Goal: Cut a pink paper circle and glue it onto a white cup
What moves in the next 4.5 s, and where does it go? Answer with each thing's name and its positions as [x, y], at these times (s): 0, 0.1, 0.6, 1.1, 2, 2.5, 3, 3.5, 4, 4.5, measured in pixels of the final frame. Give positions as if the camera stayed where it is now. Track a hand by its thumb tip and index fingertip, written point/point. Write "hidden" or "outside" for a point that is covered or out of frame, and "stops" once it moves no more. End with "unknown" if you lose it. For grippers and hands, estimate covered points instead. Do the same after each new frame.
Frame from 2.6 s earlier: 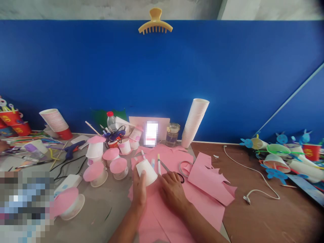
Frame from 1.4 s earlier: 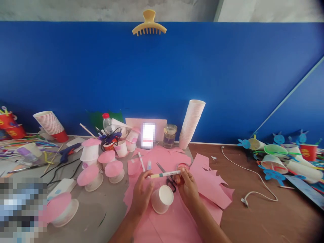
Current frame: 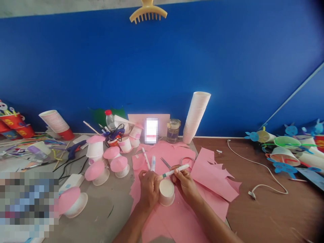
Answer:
white paper cup: [167, 192] [167, 192] [167, 192] [165, 190] [168, 183] [167, 182] [168, 179] [168, 177] [165, 178] [168, 175]
white marker with green band: [174, 171] [192, 160] [183, 168] [171, 178] [185, 170] [189, 189] [185, 184] [184, 179] [179, 188] [183, 176]
pale yellow marker cap: [159, 178] [143, 171] [148, 170] [153, 169] hidden hidden hidden hidden hidden hidden
left hand: [154, 173]/[156, 183] [146, 170]/[148, 181] [148, 168]/[151, 174] [153, 172]/[156, 171] [170, 182]/[169, 174] [169, 182]/[168, 173] [169, 182]/[166, 171] [164, 178]/[163, 168] [167, 179]/[166, 171] [161, 177]/[163, 166]
right hand: [179, 166]/[176, 168] [191, 160]/[188, 163] [179, 174]/[177, 166] [166, 196]/[165, 176] [179, 173]/[179, 167] [181, 184]/[178, 180] [180, 181]/[176, 172] [178, 176]/[177, 168] [174, 185]/[172, 175] [178, 173]/[178, 166]

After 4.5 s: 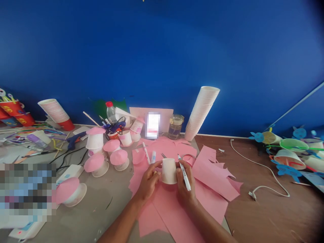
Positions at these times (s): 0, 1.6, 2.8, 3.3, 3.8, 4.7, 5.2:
white marker with green band: [184, 173] [183, 175] [183, 172] [183, 186] [185, 192] [187, 189] [190, 184]
left hand: [162, 172]/[163, 162] [165, 170]/[167, 165] [164, 172]/[163, 165] [167, 172]/[167, 167] [166, 173]/[166, 166] [165, 174]/[167, 168] [165, 175]/[167, 169]
right hand: [179, 170]/[179, 162] [177, 172]/[177, 164] [178, 169]/[177, 163] [176, 180]/[175, 173] [177, 183]/[175, 175] [177, 180]/[176, 174] [179, 177]/[177, 172]

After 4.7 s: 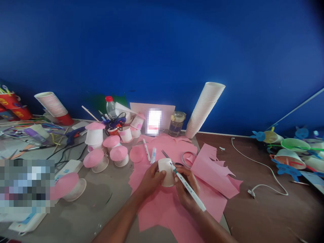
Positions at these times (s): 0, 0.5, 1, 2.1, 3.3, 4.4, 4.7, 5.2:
white marker with green band: [188, 187] [191, 182] [191, 182] [192, 181] [193, 178] [196, 173] [197, 174] [192, 178]
right hand: [178, 178]/[177, 171] [179, 174]/[178, 170] [178, 175]/[177, 170] [179, 174]/[178, 170] [180, 172]/[179, 170] [183, 168]/[182, 170] [184, 169]/[182, 171] [179, 173]/[177, 171]

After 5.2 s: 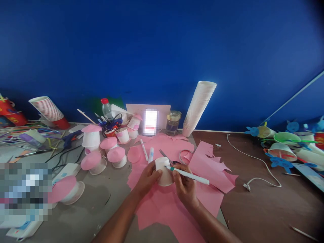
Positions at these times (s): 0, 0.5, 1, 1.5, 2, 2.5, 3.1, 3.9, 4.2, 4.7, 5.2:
white paper cup: [164, 171] [164, 171] [164, 172] [164, 172] [165, 172] [164, 171] [162, 169] [160, 167] [159, 166] [160, 164] [161, 163]
white marker with green band: [188, 175] [190, 169] [189, 169] [189, 167] [190, 166] [189, 166] [182, 172] [178, 180] [176, 182] [176, 180] [176, 178]
left hand: [164, 169]/[165, 163] [163, 168]/[164, 163] [163, 169]/[165, 163] [163, 169]/[165, 163] [163, 169]/[166, 163] [163, 169]/[165, 163] [158, 166]/[161, 160] stops
right hand: [175, 171]/[173, 169] [178, 165]/[177, 167] [179, 166]/[177, 168] [179, 163]/[177, 168] [180, 162]/[179, 167] [178, 163]/[177, 168] [171, 169]/[173, 158] [169, 175]/[168, 166] [168, 176]/[167, 167] [169, 173]/[169, 165] [169, 173]/[169, 164]

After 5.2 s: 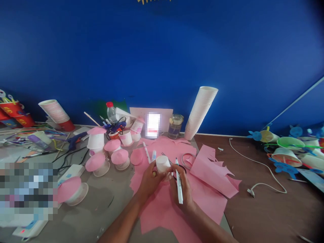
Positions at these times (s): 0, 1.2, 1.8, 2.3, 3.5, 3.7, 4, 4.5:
white marker with green band: [179, 182] [180, 192] [181, 193] [181, 192] [182, 193] [182, 193] [182, 190] [181, 190]
right hand: [172, 176]/[172, 167] [171, 180]/[168, 174] [171, 180]/[168, 174] [172, 181]/[169, 174] stops

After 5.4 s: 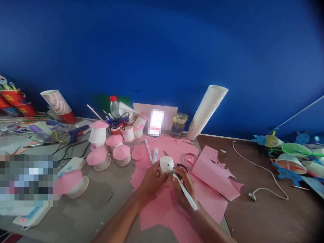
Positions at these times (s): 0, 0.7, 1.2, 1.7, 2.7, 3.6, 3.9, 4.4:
white marker with green band: [183, 188] [184, 187] [186, 184] [187, 181] [186, 189] [188, 184] [189, 183] [191, 184]
right hand: [176, 178]/[174, 172] [177, 178]/[175, 171] [178, 174]/[177, 170] [180, 172]/[178, 168] [177, 178]/[175, 173] [180, 174]/[178, 172] stops

